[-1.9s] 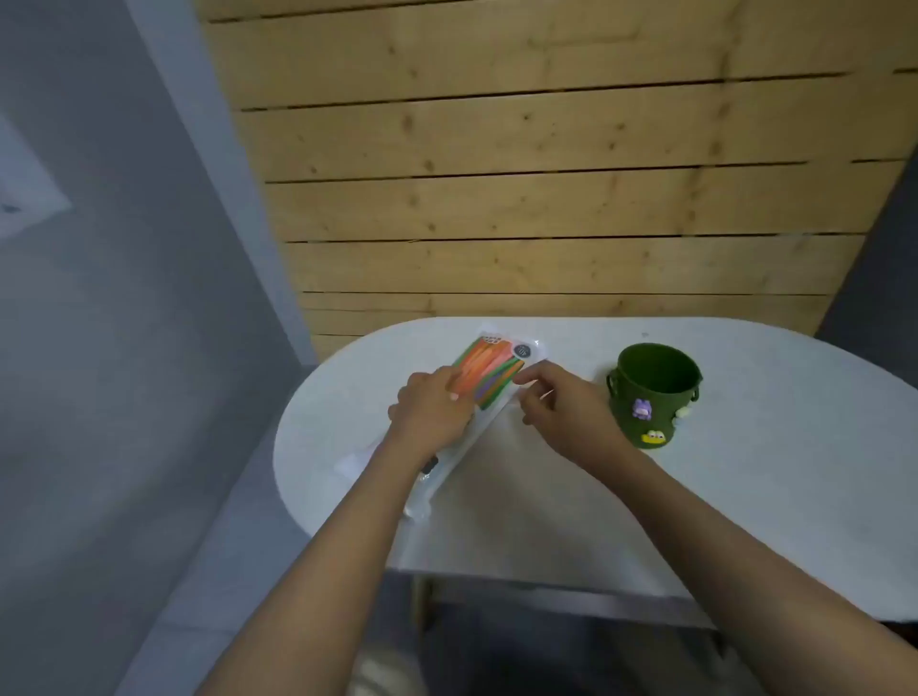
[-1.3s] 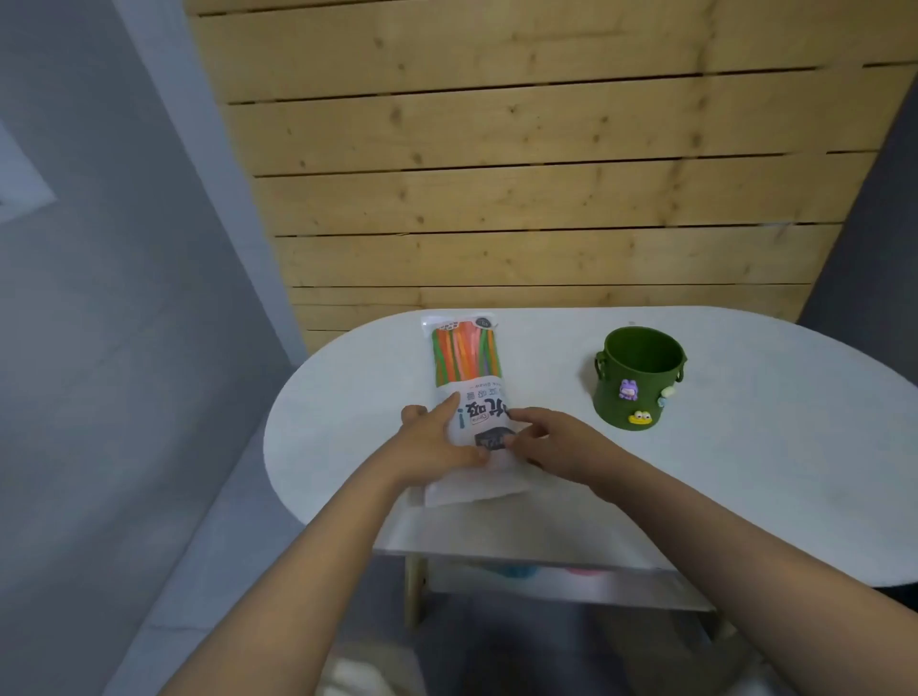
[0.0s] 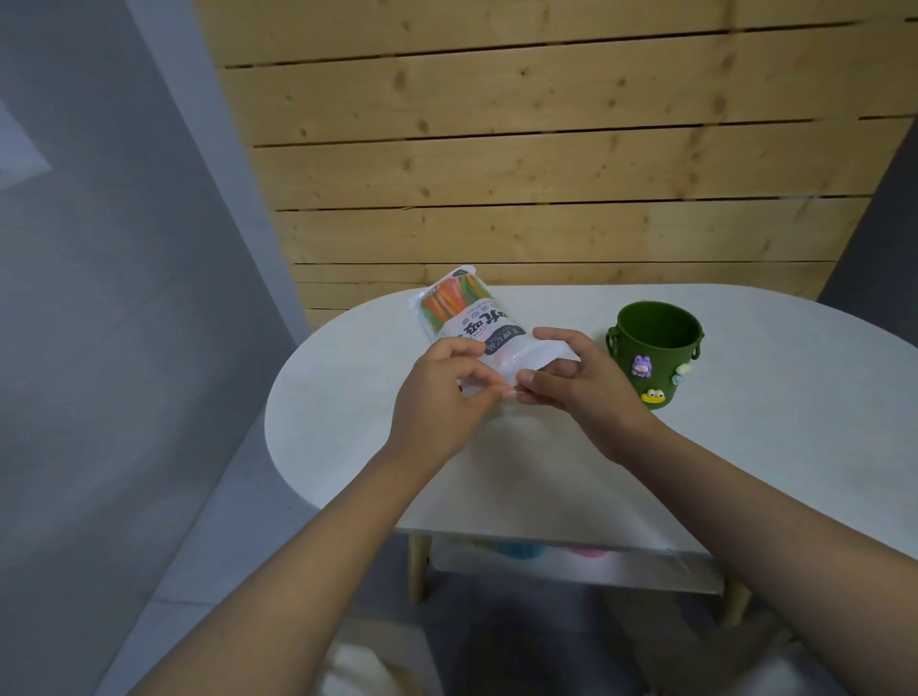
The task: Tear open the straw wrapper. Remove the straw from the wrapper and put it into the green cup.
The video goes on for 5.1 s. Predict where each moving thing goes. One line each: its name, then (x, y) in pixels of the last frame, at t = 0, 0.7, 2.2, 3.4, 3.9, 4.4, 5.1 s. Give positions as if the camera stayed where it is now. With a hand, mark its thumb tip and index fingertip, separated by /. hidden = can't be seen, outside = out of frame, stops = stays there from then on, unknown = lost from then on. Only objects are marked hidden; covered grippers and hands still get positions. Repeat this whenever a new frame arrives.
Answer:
plastic straw packet: (482, 324) (474, 313) (482, 302) (469, 324) (477, 327) (406, 293) (372, 272)
left hand: (504, 382)/(500, 380) (490, 359)/(488, 369) (478, 346)/(483, 348) (479, 319)/(476, 318) (482, 318)/(497, 325) (471, 289)/(458, 285) (478, 291)/(414, 284)
right hand: (519, 374)/(529, 333) (507, 362)/(510, 371) (496, 353)/(497, 366) (524, 329)/(505, 315) (532, 330)/(524, 350) (539, 314)/(518, 311) (543, 314)/(521, 345)

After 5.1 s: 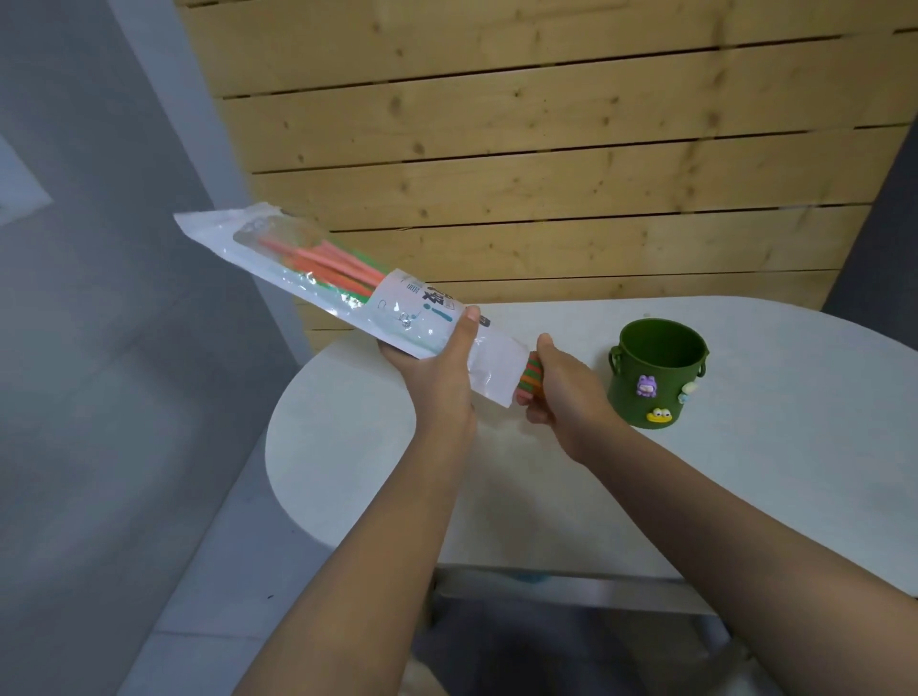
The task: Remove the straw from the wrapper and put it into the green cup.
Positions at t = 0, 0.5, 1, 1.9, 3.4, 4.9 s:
plastic straw packet: (370, 299) (382, 345) (379, 360) (385, 363) (409, 362) (357, 361)
small bunch of green and red straws: (528, 376) (529, 332) (547, 312) (594, 313) (691, 267) (773, 322)
left hand: (477, 314)/(413, 309) (460, 306)/(428, 326) (448, 316)/(420, 336) (459, 328)/(430, 338) (489, 338)/(449, 354) (440, 328)/(411, 340)
right hand: (544, 335)/(523, 367) (546, 312)/(538, 313) (586, 278)/(586, 274) (583, 275)/(562, 284) (669, 222)/(650, 262) (550, 323)/(548, 289)

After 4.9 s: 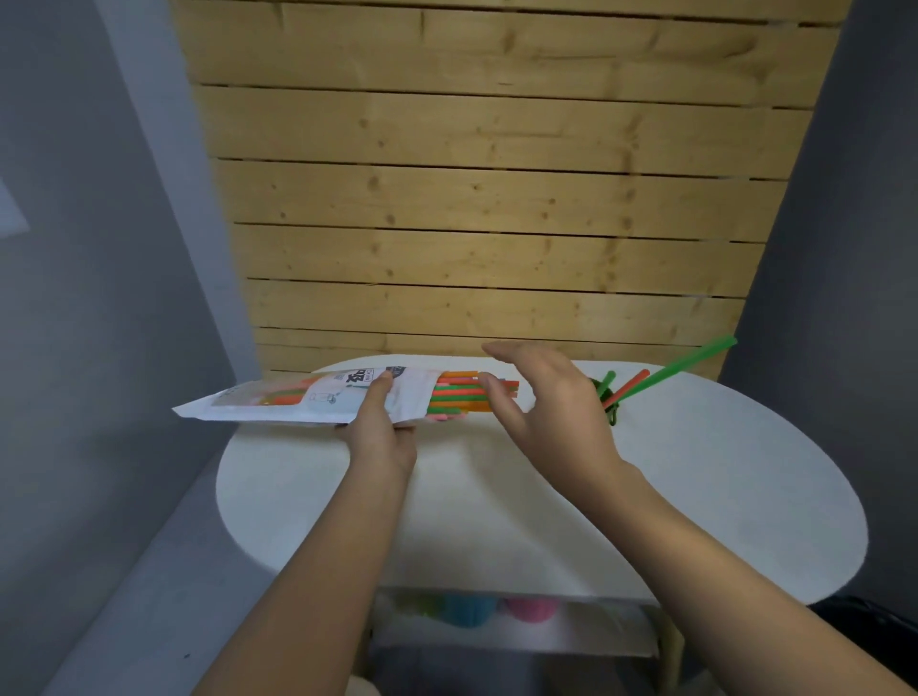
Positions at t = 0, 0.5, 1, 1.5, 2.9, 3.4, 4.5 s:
plastic straw packet: (318, 396) (322, 395) (312, 400) (305, 404) (327, 406) (334, 408) (336, 404)
large bunch of multicolored straws: (462, 389) (460, 389) (456, 379) (459, 350) (609, 254) (661, 269) (615, 338)
left hand: (396, 371)/(369, 381) (399, 371)/(374, 376) (388, 372)/(359, 379) (372, 369)/(349, 377) (399, 368)/(387, 379) (405, 373)/(390, 382) (408, 372)/(382, 383)
right hand: (485, 368)/(486, 342) (485, 369)/(486, 372) (484, 345)/(476, 356) (494, 311)/(464, 315) (738, 91)/(704, 161) (738, 113)/(702, 166) (618, 254)/(627, 262)

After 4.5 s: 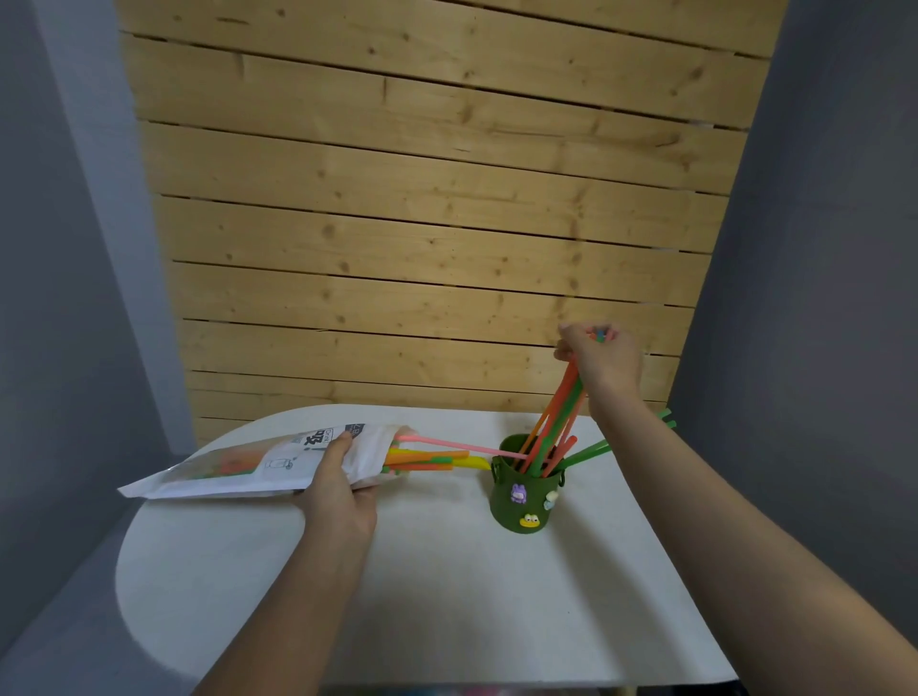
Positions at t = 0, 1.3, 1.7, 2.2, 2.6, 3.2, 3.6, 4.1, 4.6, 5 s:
plastic straw packet: (273, 465) (263, 456) (237, 461) (254, 459) (280, 462) (279, 460) (280, 457) (258, 463) (268, 461) (251, 469)
large bunch of multicolored straws: (564, 405) (577, 421) stops
single pink straw: (459, 446) (458, 437) (460, 405) (542, 356) (583, 378) (573, 392) hidden hidden hidden hidden
bunch of yellow, orange and green straws: (427, 459) (416, 447) (393, 440) (403, 453) (424, 456) (422, 457) (423, 455) (401, 467) (412, 470) (412, 454)
left hand: (354, 430)/(325, 440) (343, 420)/(325, 424) (317, 419)/(300, 426) (334, 423)/(317, 430) (358, 428)/(346, 433) (358, 427)/(345, 431) (358, 425)/(341, 428) (343, 433)/(332, 431) (353, 436)/(337, 437) (335, 434)/(317, 436)
right hand: (566, 320)/(574, 329) (477, 442)/(461, 447) (458, 409)/(459, 413) (536, 354)/(532, 353) (575, 375)/(576, 372) (555, 398)/(558, 388) (521, 362)/(523, 350) (409, 456)/(422, 425) (406, 465)/(404, 464) (435, 439)/(457, 421)

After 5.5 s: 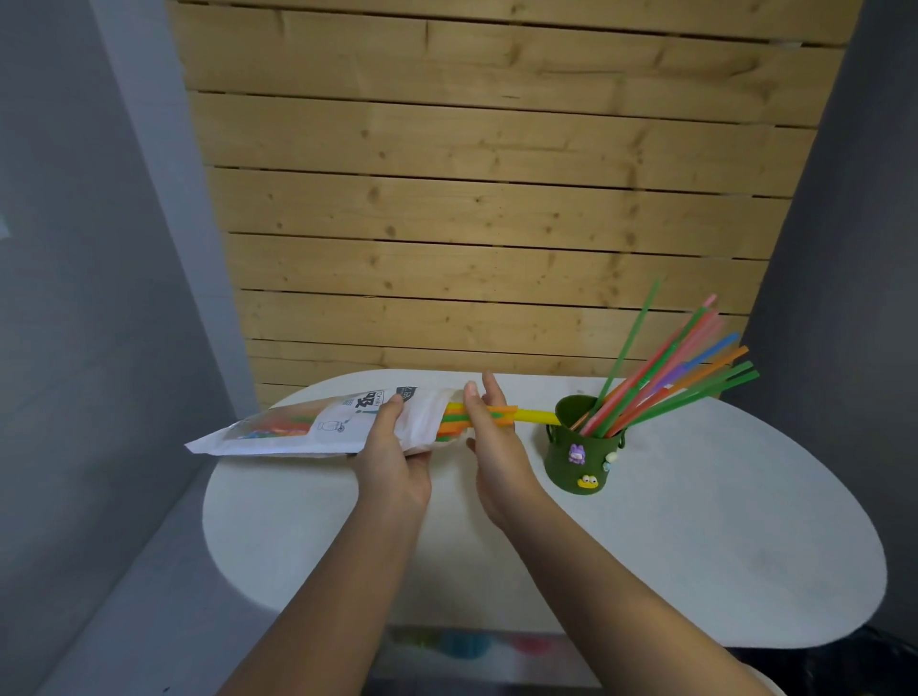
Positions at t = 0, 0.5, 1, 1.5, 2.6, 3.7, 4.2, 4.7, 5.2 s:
plastic straw packet: (327, 425) (338, 425) (332, 423) (336, 422) (339, 417) (344, 422) (356, 418) (365, 412) (367, 411)
large bunch of multicolored straws: (653, 376) (653, 376) (653, 376) (653, 376) (653, 376) (693, 383) (642, 360) (604, 345) (608, 347)
bunch of yellow, orange and green straws: (473, 415) (507, 352) (566, 280) (639, 248) (619, 357) (732, 395) (640, 349) (601, 332) (596, 338)
left hand: (405, 395)/(390, 397) (406, 393)/(392, 397) (401, 391)/(384, 396) (408, 390)/(387, 398) (412, 386)/(389, 393) (416, 396)/(400, 396) (424, 393)/(402, 390) (430, 386)/(409, 379) (434, 385)/(414, 381)
right hand: (457, 379)/(474, 361) (540, 295)/(513, 346) (642, 178)/(636, 238) (661, 150)/(653, 210) (634, 261)/(625, 261) (644, 367)/(786, 316) (625, 309)/(715, 297) (577, 307)/(582, 306) (576, 326)/(591, 312)

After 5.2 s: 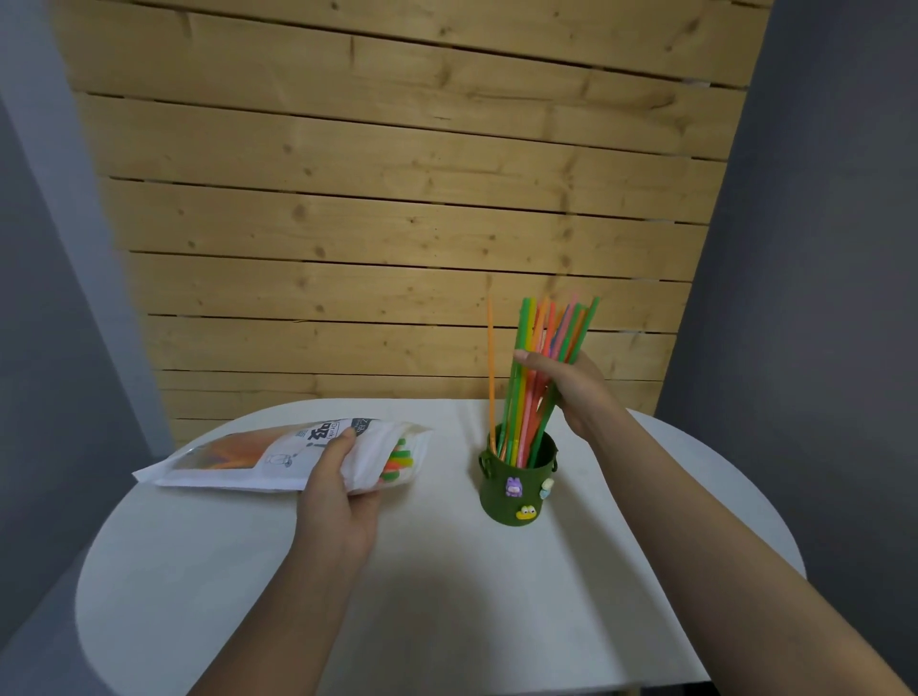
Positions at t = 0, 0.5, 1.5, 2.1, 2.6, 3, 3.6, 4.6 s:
plastic straw packet: (284, 456) (309, 458) (292, 385) (276, 450) (273, 453) (275, 450) (282, 453) (266, 462)
large bunch of multicolored straws: (536, 385) (565, 389) stops
bunch of yellow, orange and green straws: (519, 382) (546, 387) stops
bunch of green, pink and yellow straws: hidden hidden (465, 491) (452, 448) (465, 426) (467, 428) (500, 419) (607, 383)
left hand: (361, 423)/(340, 419) (392, 430)/(372, 422) (411, 420)/(343, 398) (370, 427)/(337, 429) (363, 434)/(329, 440) (366, 433)/(328, 437) (372, 438)/(341, 435) (357, 443)/(325, 444)
right hand: (512, 353)/(527, 338) (562, 406)/(597, 386) (465, 440)/(440, 462) (472, 429)/(468, 442) (518, 404)/(506, 421) (477, 405)/(465, 422) (541, 375)/(505, 375) (655, 307)/(639, 352)

